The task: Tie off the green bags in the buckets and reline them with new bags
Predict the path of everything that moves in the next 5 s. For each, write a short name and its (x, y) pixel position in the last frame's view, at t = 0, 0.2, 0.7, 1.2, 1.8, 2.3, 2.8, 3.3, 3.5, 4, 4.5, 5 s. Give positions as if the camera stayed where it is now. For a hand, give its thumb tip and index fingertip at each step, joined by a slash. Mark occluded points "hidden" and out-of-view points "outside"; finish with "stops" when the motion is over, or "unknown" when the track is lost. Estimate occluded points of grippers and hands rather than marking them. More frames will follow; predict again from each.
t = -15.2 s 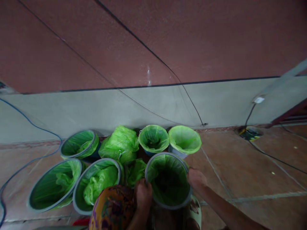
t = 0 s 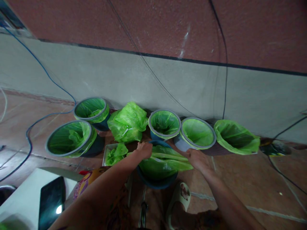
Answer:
left hand: (150, 152)/(151, 149) (153, 155)/(154, 153) (157, 157)/(157, 154) (160, 150)/(159, 150) (162, 148)/(159, 150) (163, 151)/(161, 145) (163, 137)/(162, 142) (164, 138)/(163, 142) (162, 134)/(164, 138) (169, 137)/(169, 145) (164, 143)/(166, 144) (168, 144)/(168, 149)
right hand: (189, 155)/(187, 156) (177, 154)/(173, 153) (167, 157)/(164, 155) (168, 149)/(165, 148) (164, 147)/(163, 149) (165, 142)/(164, 143) (159, 162)/(159, 164) (162, 167)/(162, 169) (164, 155)/(163, 160) (175, 138)/(173, 136) (184, 134)/(185, 137) (174, 135)/(172, 138)

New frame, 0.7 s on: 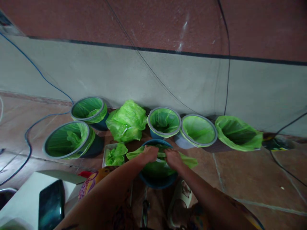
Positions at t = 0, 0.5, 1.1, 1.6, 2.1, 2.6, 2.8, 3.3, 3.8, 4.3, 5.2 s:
left hand: (158, 156)/(157, 153) (160, 149)/(159, 149) (162, 148)/(159, 149) (163, 150)/(161, 145) (163, 136)/(162, 142) (164, 137)/(163, 141) (162, 133)/(163, 137) (169, 137)/(169, 144) (164, 143)/(166, 143) (168, 144)/(168, 148) (170, 153)/(169, 157)
right hand: (167, 156)/(165, 154) (169, 149)/(166, 147) (164, 147)/(163, 148) (165, 142)/(163, 143) (159, 162)/(159, 164) (163, 167)/(162, 169) (164, 155)/(163, 160) (175, 138)/(173, 135) (185, 133)/(186, 135) (173, 134)/(172, 138) (171, 139)/(171, 133)

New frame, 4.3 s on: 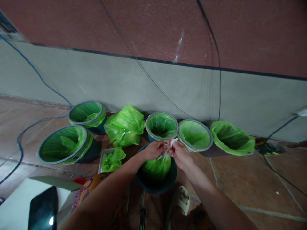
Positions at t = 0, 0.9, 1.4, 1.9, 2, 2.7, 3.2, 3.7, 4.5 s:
left hand: (165, 148)/(165, 153) (167, 157)/(166, 161) (165, 150)/(165, 151) (159, 153)/(169, 152) (161, 153)/(170, 152) (161, 150)/(162, 152) (161, 145)/(158, 150) (170, 154)/(167, 157) (163, 145)/(165, 150)
right hand: (170, 139)/(169, 142) (168, 143)/(168, 137) (164, 153)/(165, 158) (163, 153)/(163, 153) (164, 152)/(162, 151) (171, 150)/(170, 154) (171, 151)/(176, 159) (172, 138)/(167, 141) (160, 152)/(160, 143)

